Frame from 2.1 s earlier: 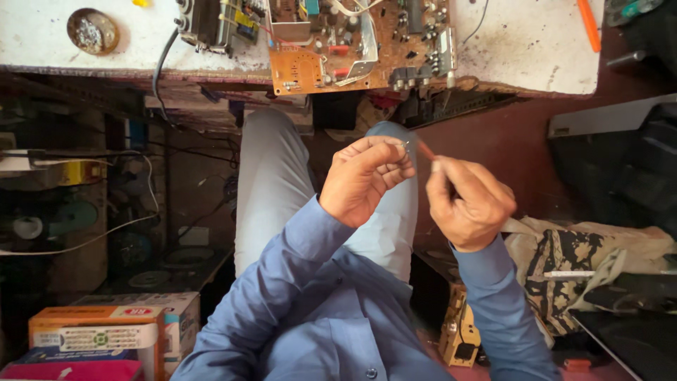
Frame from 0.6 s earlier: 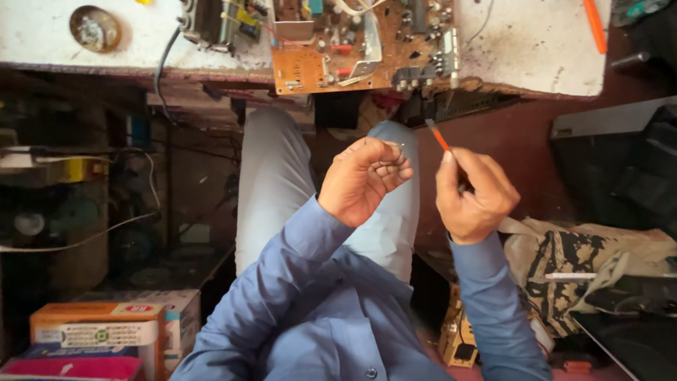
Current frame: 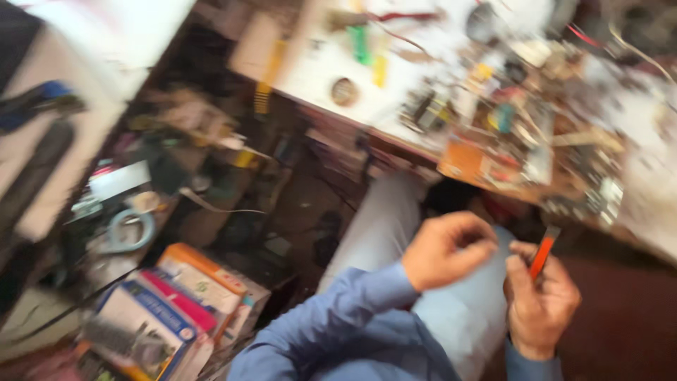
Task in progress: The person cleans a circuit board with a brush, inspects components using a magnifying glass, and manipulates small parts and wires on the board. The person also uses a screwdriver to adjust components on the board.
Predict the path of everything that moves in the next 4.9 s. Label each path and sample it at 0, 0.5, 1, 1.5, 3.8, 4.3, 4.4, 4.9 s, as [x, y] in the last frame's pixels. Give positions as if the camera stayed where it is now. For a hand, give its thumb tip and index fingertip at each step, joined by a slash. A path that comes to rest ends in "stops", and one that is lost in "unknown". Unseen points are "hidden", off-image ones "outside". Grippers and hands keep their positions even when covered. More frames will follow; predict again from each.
red flat scraper blade: [542, 256] [490, 216] [483, 224] [586, 250] outside stops
dark flyback transformer with red lead: [425, 109] [425, 109] [425, 109] [425, 109] [414, 113] [420, 115] [418, 116] [443, 137]
left hand: [486, 250]/[488, 243] [455, 228]/[454, 227] [446, 224]/[448, 220] [377, 88]/[377, 83] [410, 136]/[407, 86] [411, 140]/[414, 85] [411, 141]/[416, 86] [422, 163]/[441, 123]
right hand: [515, 260]/[520, 251] [482, 220]/[475, 228] [462, 224]/[457, 224] [570, 254]/[550, 263] unknown

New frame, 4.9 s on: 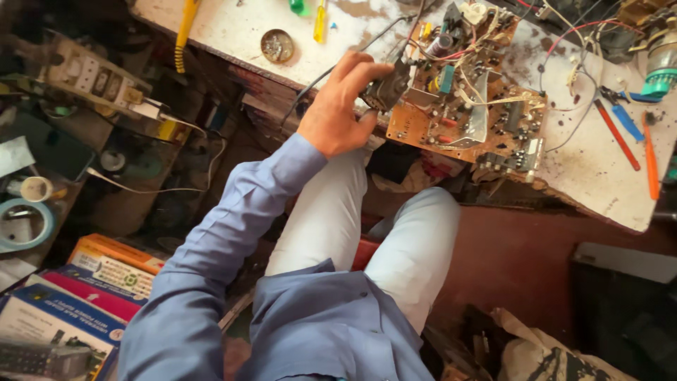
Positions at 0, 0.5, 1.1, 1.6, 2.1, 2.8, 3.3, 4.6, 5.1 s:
dark flyback transformer with red lead: [386, 85] [383, 100] [426, 106] [426, 120] [435, 92] [441, 97] [425, 108] [428, 104] [426, 112]
brown TV circuit board: [470, 101] [470, 101] [470, 101] [470, 101] [470, 101] [448, 65] [452, 75] [437, 74] [434, 74]
left hand: [367, 114]/[385, 67] [374, 122]/[367, 100] [396, 130]/[399, 96] [392, 137]/[399, 105] [400, 127]/[389, 92] [392, 128]/[393, 115] [392, 129]/[393, 117] [392, 128]/[392, 122] [394, 128]/[394, 122]
right hand: [594, 195]/[632, 166] [423, 138]/[452, 96] [422, 130]/[442, 85] [447, 81]/[444, 87] [442, 102]/[444, 72] [443, 107]/[455, 81] [415, 116]/[438, 93] [417, 117]/[448, 99] [412, 122]/[440, 99]

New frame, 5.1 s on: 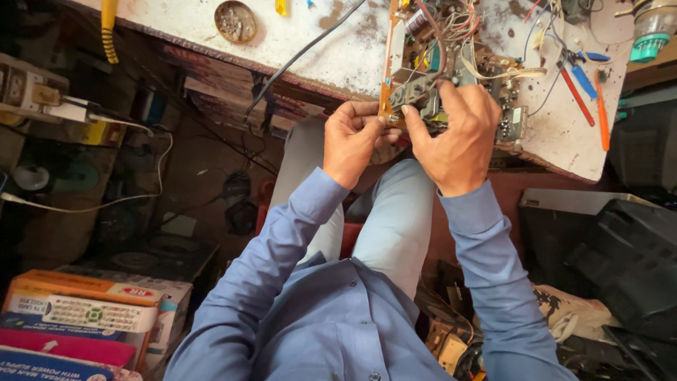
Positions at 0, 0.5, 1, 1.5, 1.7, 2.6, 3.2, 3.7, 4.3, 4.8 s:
dark flyback transformer with red lead: [425, 98] [435, 110] [529, 117] [528, 130] [530, 133] [454, 131] [437, 134] [432, 138] [422, 124] [433, 127]
brown TV circuit board: [453, 61] [464, 71] [531, 74] [529, 83] [531, 84] [493, 89] [494, 87] [493, 91] stops
left hand: [383, 115]/[381, 107] [402, 137]/[404, 107] [488, 162]/[488, 118] [487, 176]/[487, 131] [487, 179]/[487, 134] [418, 168]/[425, 132] [421, 150]/[413, 134] [440, 139]/[418, 123] [434, 136]/[423, 121] [379, 150]/[426, 129]
right hand: [410, 110]/[441, 83] [430, 124]/[452, 87] [537, 127]/[539, 104] [534, 144]/[547, 113] [533, 146]/[549, 111] [447, 153]/[469, 118] [502, 150]/[530, 124] [501, 168]/[516, 156] [420, 170]/[459, 129] [480, 133]/[509, 117]

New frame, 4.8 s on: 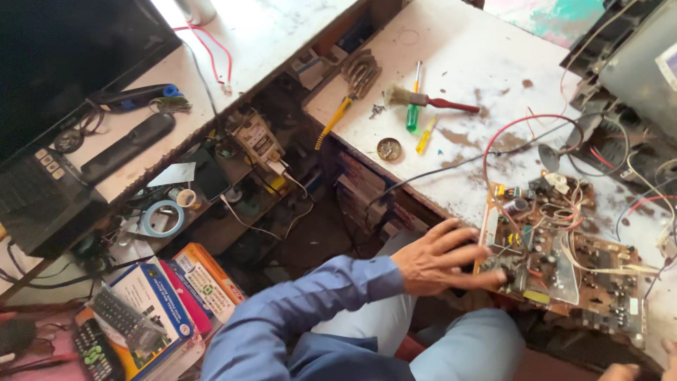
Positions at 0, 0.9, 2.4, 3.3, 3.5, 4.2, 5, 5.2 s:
dark flyback transformer with red lead: [512, 274] [511, 261] [556, 229] [553, 291] [524, 286] [526, 286] [541, 273] [544, 266]
brown TV circuit board: [563, 259] [557, 263] [572, 296] [604, 342] [575, 304] [575, 294] [583, 284] [586, 278]
left hand: [460, 275]/[501, 270] [483, 262]/[520, 279] [517, 269]/[545, 222] [505, 301]/[568, 262] [483, 269]/[546, 269] [488, 268]/[549, 275] [501, 263]/[574, 254] [505, 261]/[577, 247]
right hand: [588, 321]/[629, 320] [609, 345]/[636, 335] outside outside outside [546, 325]/[568, 323] [588, 302]/[600, 299] [594, 300]/[605, 290]

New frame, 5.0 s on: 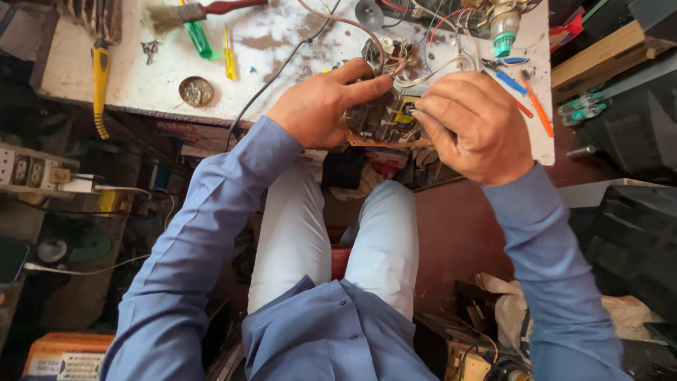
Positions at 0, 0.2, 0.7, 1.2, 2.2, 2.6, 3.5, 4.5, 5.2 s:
dark flyback transformer with red lead: [379, 114] [377, 106] [363, 120] [360, 133] [374, 137] [375, 138] hidden [362, 133] [353, 133]
brown TV circuit board: [408, 101] [408, 94] [398, 91] [396, 104] [400, 94] [402, 93] [404, 93] [390, 94] [384, 97]
left hand: [347, 128]/[390, 80] [348, 123]/[389, 71] [335, 123]/[370, 106] [332, 150]/[366, 113] [380, 157]/[389, 137] [378, 156]/[391, 137] [392, 149]/[396, 134] [366, 154]/[354, 133] [365, 152]/[364, 140]
right hand: [418, 113]/[423, 104] [421, 108]/[423, 94] [416, 143]/[424, 134] [397, 150]/[402, 141] [390, 151]/[398, 137] [398, 144]/[403, 135] [414, 128]/[420, 118] [386, 151]/[387, 134] [379, 145]/[379, 135]

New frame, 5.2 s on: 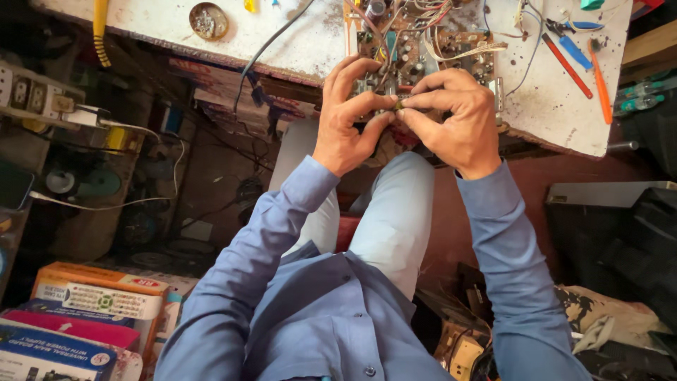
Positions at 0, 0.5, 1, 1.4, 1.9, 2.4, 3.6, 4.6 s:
dark flyback transformer with red lead: [379, 93] [395, 100] [396, 97] [391, 98] [395, 39] outside [397, 1] [401, 3]
brown TV circuit board: [423, 53] [435, 57] [437, 59] [436, 58] [457, 76] [449, 35] [454, 38] [457, 45]
left hand: [388, 118]/[390, 103] [395, 126]/[400, 86] [395, 114]/[400, 85] [381, 128]/[398, 81] [382, 93]/outside [389, 45]/outside [395, 61]/outside [396, 63]/outside
right hand: [406, 112]/[408, 100] [484, 99]/[486, 89] [490, 112]/[513, 97] [453, 137]/[506, 83] [497, 104]/[578, 53] outside outside outside

